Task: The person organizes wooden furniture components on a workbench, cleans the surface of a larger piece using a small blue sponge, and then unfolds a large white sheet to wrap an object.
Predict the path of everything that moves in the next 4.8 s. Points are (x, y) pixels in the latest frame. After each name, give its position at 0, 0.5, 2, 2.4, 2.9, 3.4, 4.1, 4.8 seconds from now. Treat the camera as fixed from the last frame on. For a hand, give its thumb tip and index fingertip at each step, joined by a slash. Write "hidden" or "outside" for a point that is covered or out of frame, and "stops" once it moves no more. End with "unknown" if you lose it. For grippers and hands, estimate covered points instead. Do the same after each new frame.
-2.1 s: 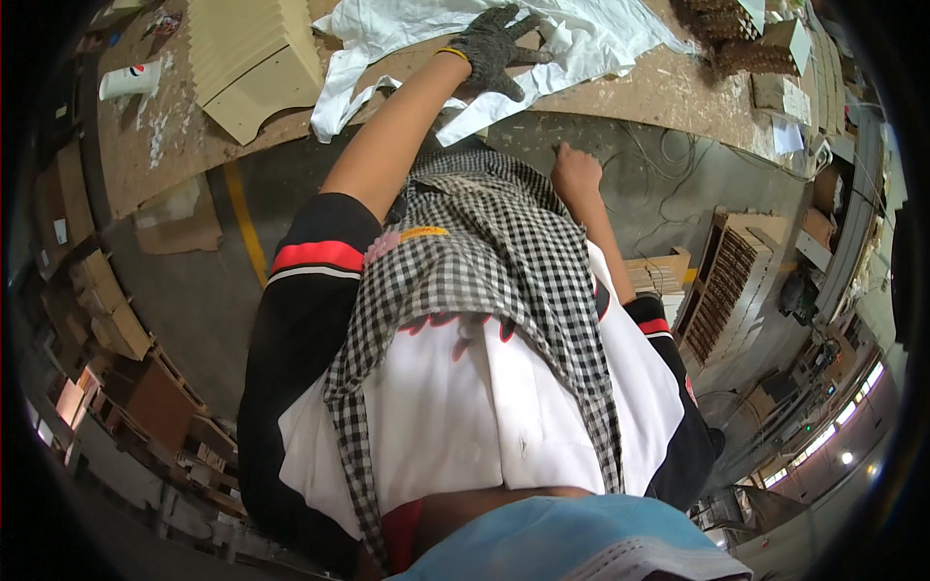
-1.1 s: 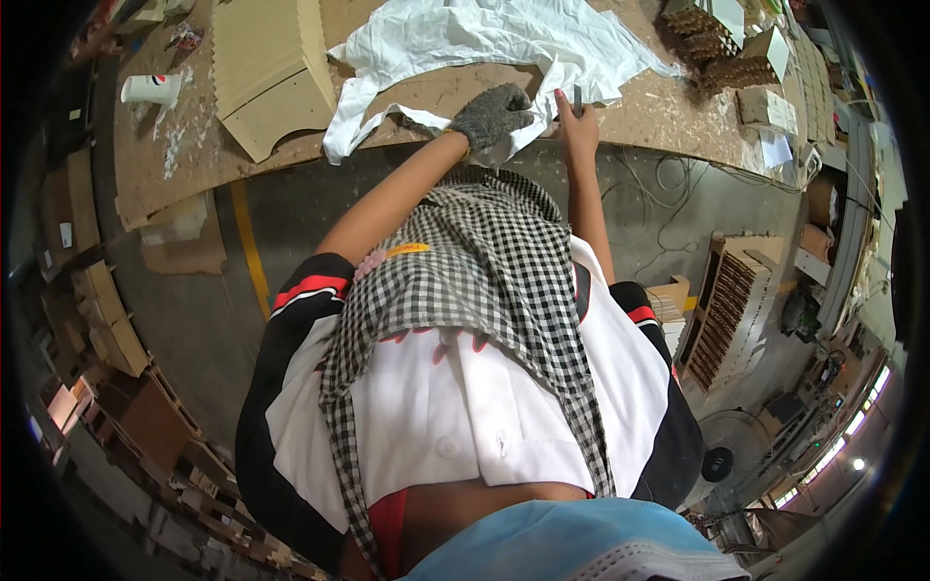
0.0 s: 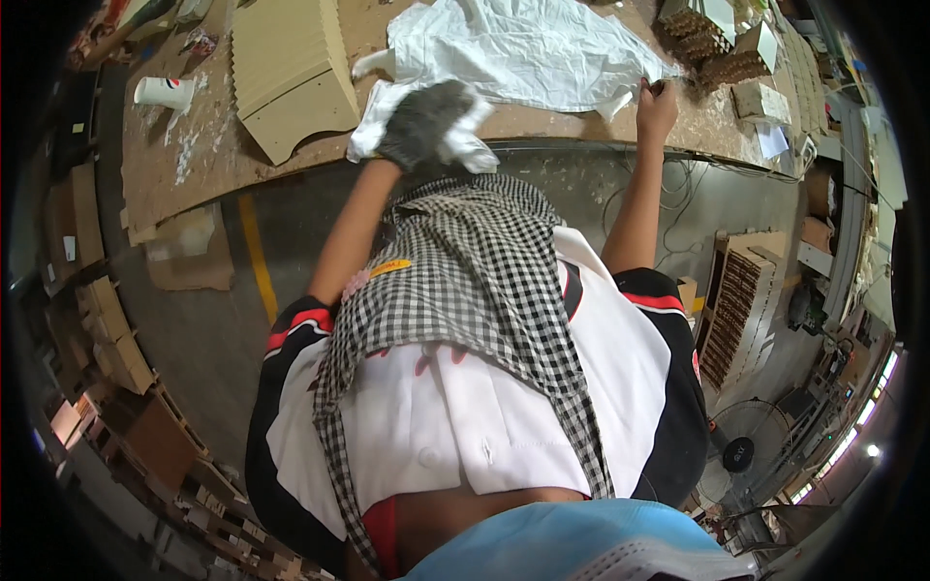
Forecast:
large white cloth sheet: (509, 55) (519, 50) (515, 52) (492, 59) (485, 63) (487, 72) (483, 73) (488, 64)
small metal cutter blade: (657, 87) (708, 83) (682, 127) (534, 114) (518, 110) (523, 136) (525, 114) (536, 165)
left hand: (464, 117)/(469, 96) (440, 100)/(431, 68) (451, 143)/(452, 116) (505, 93)/(519, 84) (520, 96)/(532, 85) (518, 99)/(529, 82) (522, 97)/(533, 78) (520, 103)/(527, 96)
right hand: (644, 83)/(654, 88) (686, 75)/(694, 86) (670, 122)/(667, 123) (536, 120)/(539, 120) (521, 130)/(525, 124) (528, 156)/(532, 152) (527, 127)/(531, 127) (532, 176)/(535, 170)

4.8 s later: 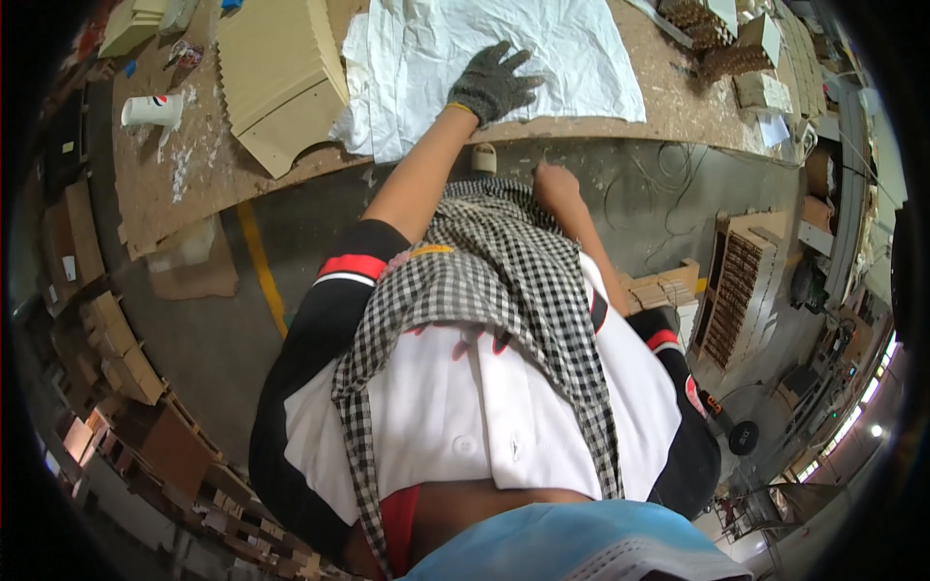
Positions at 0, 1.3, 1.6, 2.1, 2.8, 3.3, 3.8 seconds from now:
large white cloth sheet: (487, 58) (487, 23) (385, 44) (399, 50) (413, 38) (292, 58) (341, 83)
small metal cutter blade: (542, 160) (688, 86) (731, 109) hidden hidden hidden hidden
left hand: (523, 98)/(529, 90) (323, 31)/(329, 20) (140, 84)/(160, 65) (368, 28)/outside (383, 10)/outside outside (371, 144)/(366, 125)
right hand: (539, 172)/(542, 164) (679, 92)/(680, 88) (725, 100)/(729, 103) (562, 68)/(567, 50) (628, 29)/(633, 24) (748, 9)/(749, 1) (679, 103)/(680, 85)

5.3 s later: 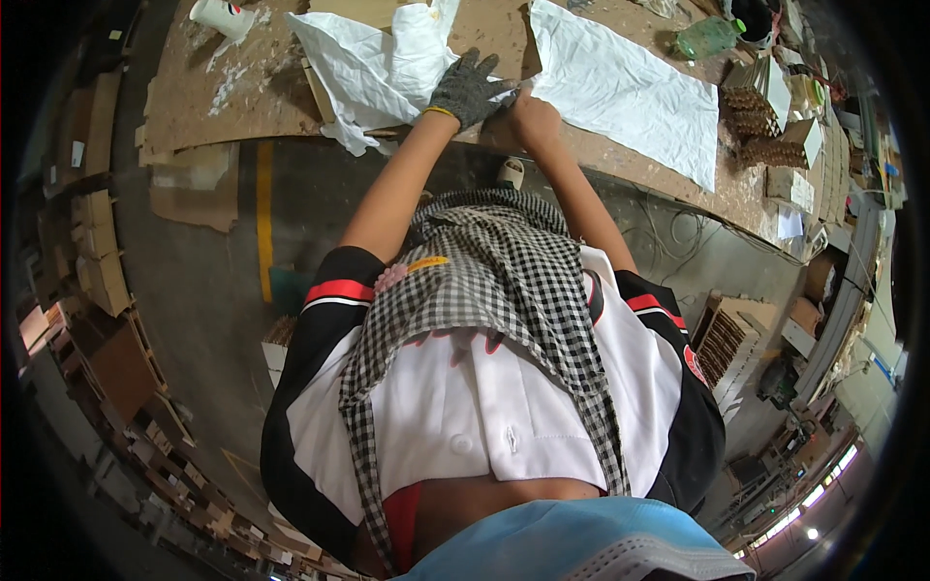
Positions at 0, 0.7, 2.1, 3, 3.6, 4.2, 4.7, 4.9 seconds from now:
large white cloth sheet: (385, 65) hidden (385, 70) (423, 80) (423, 80) (393, 86) (275, 208) (257, 284)
smaller white cloth piece: (628, 92) (628, 92) (650, 87) (725, 132) (670, 121) stops
small metal cutter blade: (519, 90) (528, 91) hidden (812, 134) (736, 81) (448, 80) (498, 68) (546, 39)
right hand: (518, 103)/(526, 100) (534, 107)/(539, 105) (682, 96)/(687, 95) (802, 137)/(803, 143) (743, 85)/(749, 84) (438, 95)/(441, 80) (495, 66)/(499, 63) (544, 45)/(559, 40)

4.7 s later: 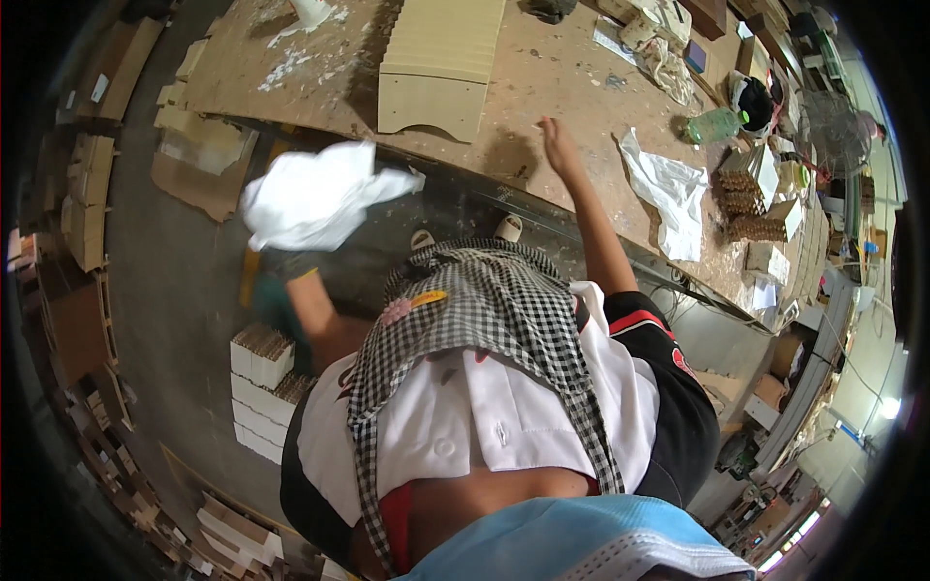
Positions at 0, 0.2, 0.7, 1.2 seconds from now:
large white cloth sheet: (312, 196) (269, 268) (334, 247) (311, 257)
small metal cutter blade: (541, 125) (582, 108) hidden hidden
left hand: (334, 178)/(318, 162) (320, 212)/(306, 197) (309, 245)/(302, 235) (348, 264)/(345, 261)
right hand: (539, 122)/(541, 120) (579, 113)/(592, 111) (354, 228)/(357, 246) (338, 231)/(333, 233)

